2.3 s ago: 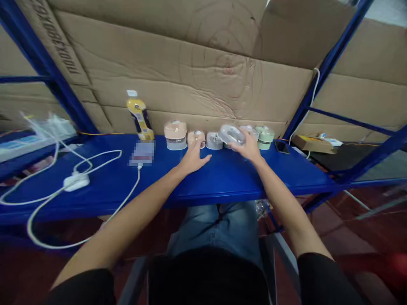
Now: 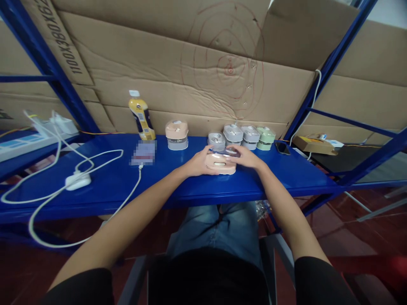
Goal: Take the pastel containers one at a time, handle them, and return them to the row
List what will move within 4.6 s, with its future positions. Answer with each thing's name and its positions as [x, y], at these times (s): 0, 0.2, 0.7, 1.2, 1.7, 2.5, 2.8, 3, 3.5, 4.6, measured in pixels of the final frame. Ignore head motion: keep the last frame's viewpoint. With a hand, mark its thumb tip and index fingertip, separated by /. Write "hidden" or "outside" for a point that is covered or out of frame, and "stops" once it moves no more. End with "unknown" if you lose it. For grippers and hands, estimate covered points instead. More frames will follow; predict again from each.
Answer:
peach oval container: [220, 164] [220, 163] [215, 152] [222, 159] [222, 162] [201, 141] stops
peach oval container: [177, 130] [177, 130] [177, 130] [177, 130] [177, 130] [177, 130] [177, 130] [178, 130] [203, 123] [220, 158]
left hand: [219, 175]/[217, 146] [220, 171]/[222, 160] [213, 158]/[211, 147] [221, 173]/[217, 145] [219, 173]/[220, 151] [206, 148]/[197, 139] [192, 131]/[178, 119] [188, 131]/[171, 121] [205, 137]/[194, 115] [216, 164]/[218, 162]
right hand: [225, 159]/[225, 150] [236, 149]/[239, 146] [236, 149]/[239, 142] [219, 168]/[219, 151] [220, 170]/[217, 151] [228, 175]/[235, 185] unknown

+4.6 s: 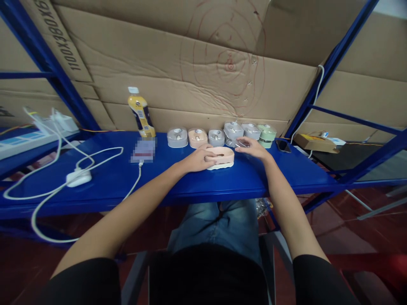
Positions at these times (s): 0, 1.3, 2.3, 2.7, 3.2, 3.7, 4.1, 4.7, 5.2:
peach oval container: [198, 138] [198, 138] [198, 138] [197, 136] [201, 147] [221, 158] [219, 159] [215, 155] [205, 148]
peach oval container: [219, 155] [220, 155] [214, 129] stops
left hand: [215, 161]/[218, 160] [219, 168]/[218, 145] [221, 133]/[205, 124] [212, 128]/[206, 128] [214, 158]/[207, 148] [218, 170]/[217, 145] [214, 169]/[215, 147] [211, 160]/[212, 158] [205, 151]/[199, 144]
right hand: [234, 150]/[234, 141] [218, 168]/[211, 148] [249, 127]/[245, 136] [248, 129]/[243, 137] [235, 136]/[237, 140] [217, 172]/[214, 150] [227, 153]/[231, 144] [236, 162]/[238, 148] [235, 151]/[240, 144]

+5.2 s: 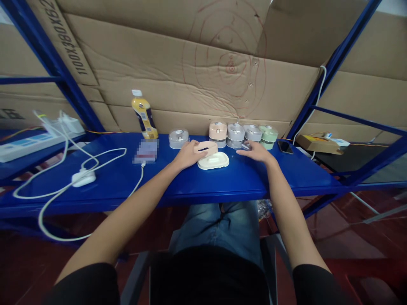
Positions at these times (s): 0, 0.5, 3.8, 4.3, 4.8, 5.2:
peach oval container: [206, 149] [218, 156] [196, 141] [194, 138] stops
peach oval container: [218, 130] [218, 130] [218, 130] [218, 130] [218, 128] [219, 156]
left hand: [206, 152]/[200, 145] [218, 168]/[213, 146] [206, 145]/[192, 136] [223, 132]/[211, 123] [224, 135]/[215, 122] [214, 170]/[220, 143]
right hand: [236, 152]/[241, 145] [220, 167]/[217, 148] unknown

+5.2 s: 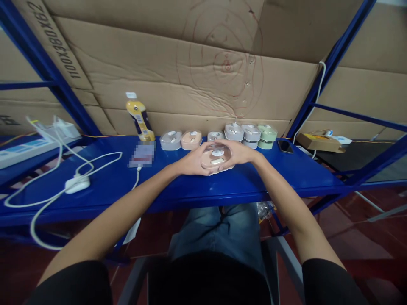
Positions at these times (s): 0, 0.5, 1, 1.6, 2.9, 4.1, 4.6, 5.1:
peach oval container: [216, 158] [216, 164] [213, 153] [214, 158] [170, 124] [168, 132] stops
grey oval container: [216, 137] [216, 137] [216, 137] [216, 137] [213, 140] [221, 156] [219, 162] [205, 148]
left hand: [211, 173]/[218, 144] [212, 174]/[213, 147] [209, 158]/[211, 158] [213, 168]/[209, 145] [179, 134]/[160, 123] [213, 156]/[209, 138] [218, 174]/[221, 158] [206, 155]/[206, 150]
right hand: [220, 171]/[210, 143] [222, 163]/[219, 148] [233, 142]/[235, 140] [224, 159]/[222, 142] [212, 146]/[214, 137] [212, 159]/[217, 142] [226, 145]/[227, 130] [232, 144]/[237, 138]

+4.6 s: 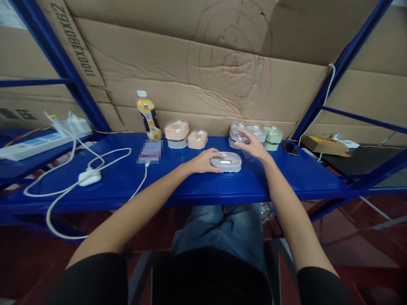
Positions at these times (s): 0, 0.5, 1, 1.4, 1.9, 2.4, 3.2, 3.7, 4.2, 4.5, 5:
grey oval container: [226, 161] [212, 147] [225, 157] [224, 159] [224, 159] [221, 155] [217, 140] stops
grey oval container: [238, 132] [238, 132] [238, 132] [238, 132] [238, 132] [238, 132] [239, 129] [225, 155] [225, 163] [227, 159] [209, 151]
left hand: [223, 173]/[226, 158] [212, 154]/[211, 149] [226, 171]/[220, 143] [225, 173]/[220, 145] [225, 173]/[220, 148] [218, 165]/[215, 148] [222, 144]/[215, 137] [221, 157]/[222, 149] [223, 174]/[224, 151] [223, 166]/[225, 161] [209, 155]/[207, 146]
right hand: [232, 145]/[233, 130] [237, 144]/[242, 138] [223, 163]/[220, 143] [221, 171]/[215, 151] [221, 172]/[213, 151] [224, 157]/[225, 141] [239, 137]/[239, 123] [234, 165]/[225, 143] [232, 155]/[232, 141] [239, 144]/[241, 136] [240, 158]/[242, 149]

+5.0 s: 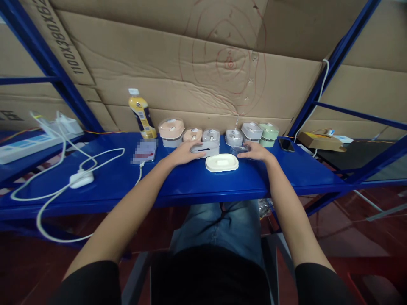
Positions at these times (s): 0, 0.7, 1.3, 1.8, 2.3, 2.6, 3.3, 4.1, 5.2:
grey oval container: [205, 149] [221, 157] [220, 155] [193, 127] stops
grey oval container: [234, 137] [234, 137] [234, 137] [234, 138] [236, 145] [233, 152] [224, 159] stops
left hand: [206, 153]/[203, 145] [222, 172]/[218, 142] [220, 164]/[217, 144] [202, 134]/[188, 120] [208, 132]/[198, 123] [223, 154]/[216, 137] [221, 168]/[224, 160] [220, 166]/[217, 144] [221, 173]/[220, 145]
right hand: [237, 155]/[239, 146] [222, 168]/[215, 149] [228, 147]/[226, 142] [229, 145]/[231, 133] [228, 142]/[239, 137] [229, 157]/[231, 138] [241, 141]/[240, 139] [234, 154]/[231, 139] [227, 168]/[220, 150]

